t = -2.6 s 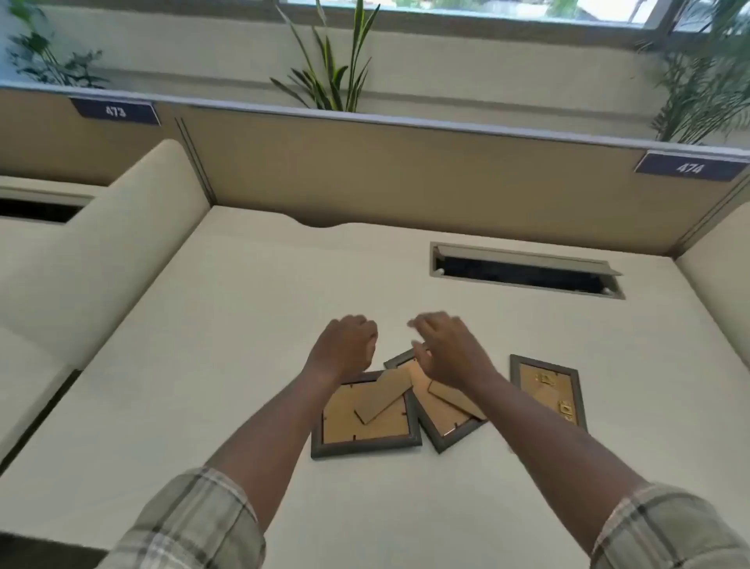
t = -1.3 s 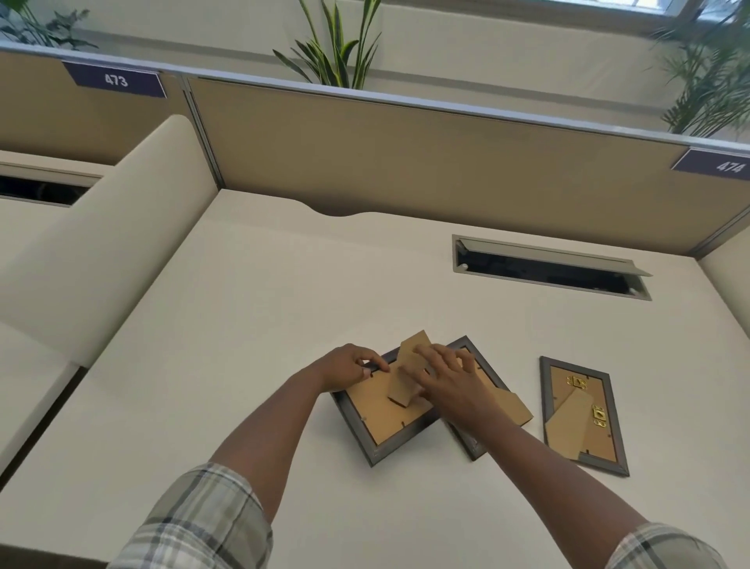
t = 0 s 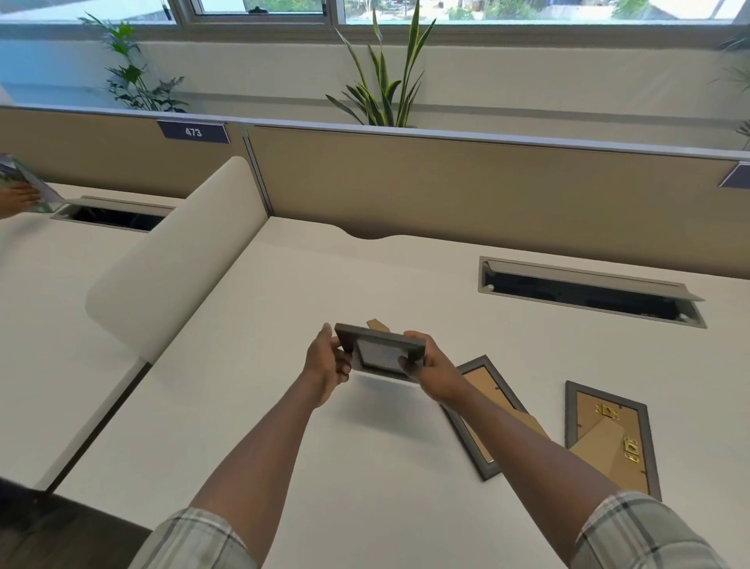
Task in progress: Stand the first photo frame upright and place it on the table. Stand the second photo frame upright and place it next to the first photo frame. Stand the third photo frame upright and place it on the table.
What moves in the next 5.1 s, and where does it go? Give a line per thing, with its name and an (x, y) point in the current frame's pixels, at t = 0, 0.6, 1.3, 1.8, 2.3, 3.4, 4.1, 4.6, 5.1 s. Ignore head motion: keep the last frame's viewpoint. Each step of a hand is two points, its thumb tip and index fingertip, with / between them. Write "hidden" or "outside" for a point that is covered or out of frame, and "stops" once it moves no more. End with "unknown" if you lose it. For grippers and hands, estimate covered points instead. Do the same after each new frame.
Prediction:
black photo frame with birthday picture: (490, 417) (490, 417) (479, 414) (493, 415) (491, 377) (492, 372) stops
black photo frame with flower vase picture: (611, 443) (611, 443) (611, 443) (611, 443) (611, 443) (611, 443) (615, 446) (615, 446) (644, 428)
left hand: (329, 326)/(351, 349) (344, 331)/(350, 361) (456, 412)/(458, 408) (449, 416)/(459, 420) (475, 365)/(512, 379) (462, 366)/(459, 366) (614, 439)/(602, 423) (636, 445)/(623, 436) (637, 419)/(618, 421)
right hand: (400, 361)/(403, 340) (395, 343)/(400, 331) (478, 421)/(484, 397) (494, 419)/(496, 394) (508, 378)/(502, 373) (532, 363)/(512, 366) (653, 454)/(651, 444) (662, 454)/(661, 443) (645, 422)/(624, 431)

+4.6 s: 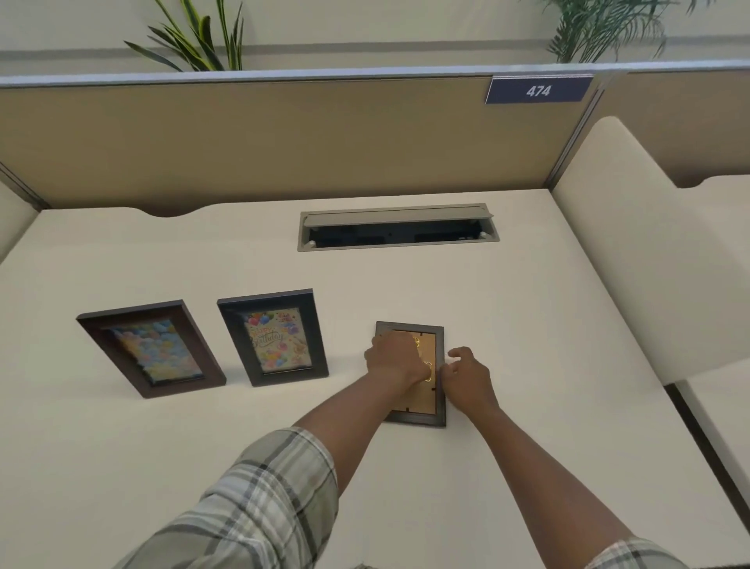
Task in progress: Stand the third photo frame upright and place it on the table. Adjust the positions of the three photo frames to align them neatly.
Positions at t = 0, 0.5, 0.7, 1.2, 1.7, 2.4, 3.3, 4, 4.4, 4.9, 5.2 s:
brown photo frame with colorful balloon picture: (155, 348) (155, 348) (155, 348) (155, 348) (155, 348) (155, 348) (163, 350) (106, 247) (101, 233) stops
black photo frame with flower vase picture: (411, 372) (422, 350) (425, 338) (426, 327) (413, 332) (429, 330) stops
left hand: (421, 367)/(409, 363) (406, 346)/(396, 352) (405, 337)/(404, 327) (390, 321)/(402, 332) (366, 301)/(394, 308) (284, 379)/(292, 379) (146, 362)/(148, 341) (88, 271)/(85, 244) (88, 253)/(84, 231) (81, 263)/(63, 249) (81, 300)/(86, 286)
right hand: (446, 367)/(449, 357) (423, 345)/(410, 357) (413, 345)/(400, 347) (447, 328)/(444, 320) (435, 332)/(438, 323) (334, 396)/(338, 400) (188, 359)/(197, 354) (126, 260)/(134, 235) (119, 243)/(118, 215) (127, 253)/(142, 221) (129, 280)/(136, 261)

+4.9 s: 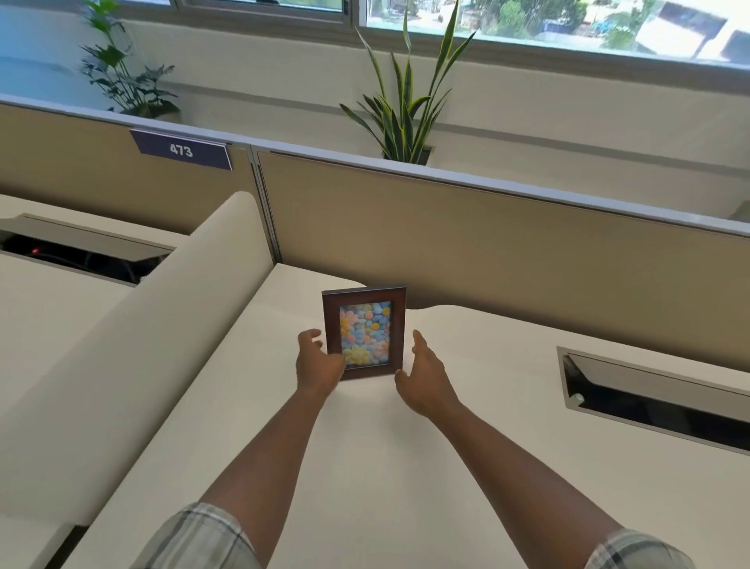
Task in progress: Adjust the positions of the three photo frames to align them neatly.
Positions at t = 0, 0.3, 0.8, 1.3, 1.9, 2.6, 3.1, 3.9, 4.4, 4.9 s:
black photo frame with birthday picture: outside outside outside outside (538, 404) (460, 328) (449, 329) stops
left hand: (342, 362)/(323, 337) (366, 437)/(375, 420) outside outside (504, 409)/(488, 392) (443, 367)/(418, 330) (442, 391)/(407, 356) (484, 456)/(488, 431) outside outside
right hand: (400, 371)/(417, 332) (434, 434)/(437, 403) outside outside (567, 407)/(575, 409) (484, 345)/(489, 332) (468, 368)/(476, 342) (541, 443)/(540, 422) outside outside

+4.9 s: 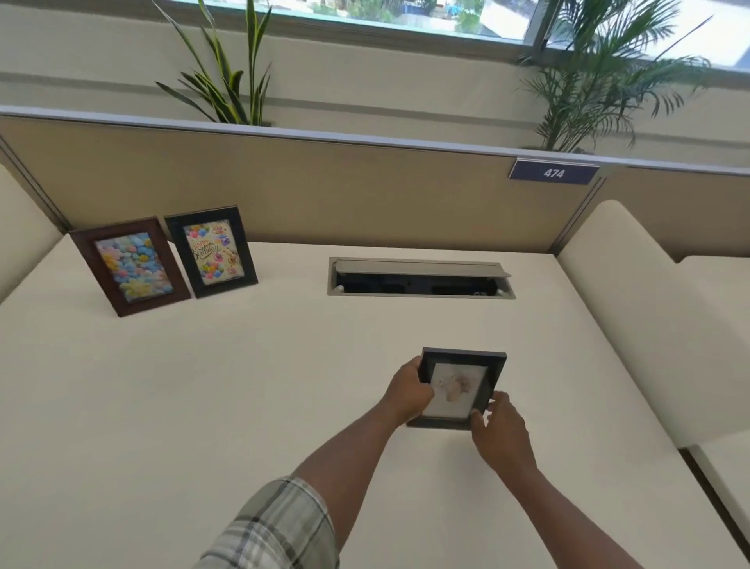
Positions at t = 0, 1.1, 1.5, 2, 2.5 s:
black photo frame with flower vase picture: (457, 388) (304, 252) (289, 243) stops
left hand: (427, 394)/(438, 369) (278, 281)/(263, 250) (274, 271)/(251, 246) (280, 287)/(254, 267) (283, 288)/(256, 269)
right hand: (477, 413)/(486, 402) (318, 253)/(324, 248) (310, 250)/(310, 232) (305, 263)/(309, 242) (308, 271)/(321, 250)

